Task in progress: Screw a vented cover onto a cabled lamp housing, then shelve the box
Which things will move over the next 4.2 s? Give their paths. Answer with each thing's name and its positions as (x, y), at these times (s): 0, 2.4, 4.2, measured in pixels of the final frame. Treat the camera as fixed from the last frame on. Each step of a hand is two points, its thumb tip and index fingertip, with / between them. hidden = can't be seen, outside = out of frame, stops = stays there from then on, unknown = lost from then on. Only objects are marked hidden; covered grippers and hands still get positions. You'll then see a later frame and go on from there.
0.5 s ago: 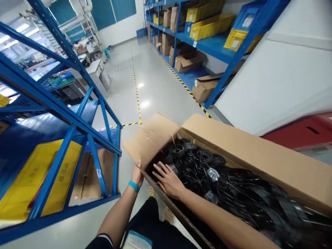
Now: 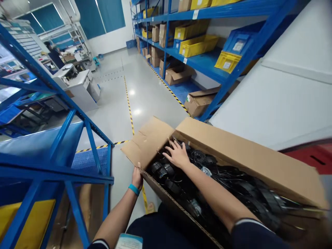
large cardboard box of black cabled lamps: (215, 181) (157, 59) (162, 64)
left hand: (141, 161)/(143, 159) (146, 62)/(148, 66) (159, 58)/(159, 58)
right hand: (167, 154)/(169, 146) (153, 65)/(156, 60) (177, 64)/(176, 63)

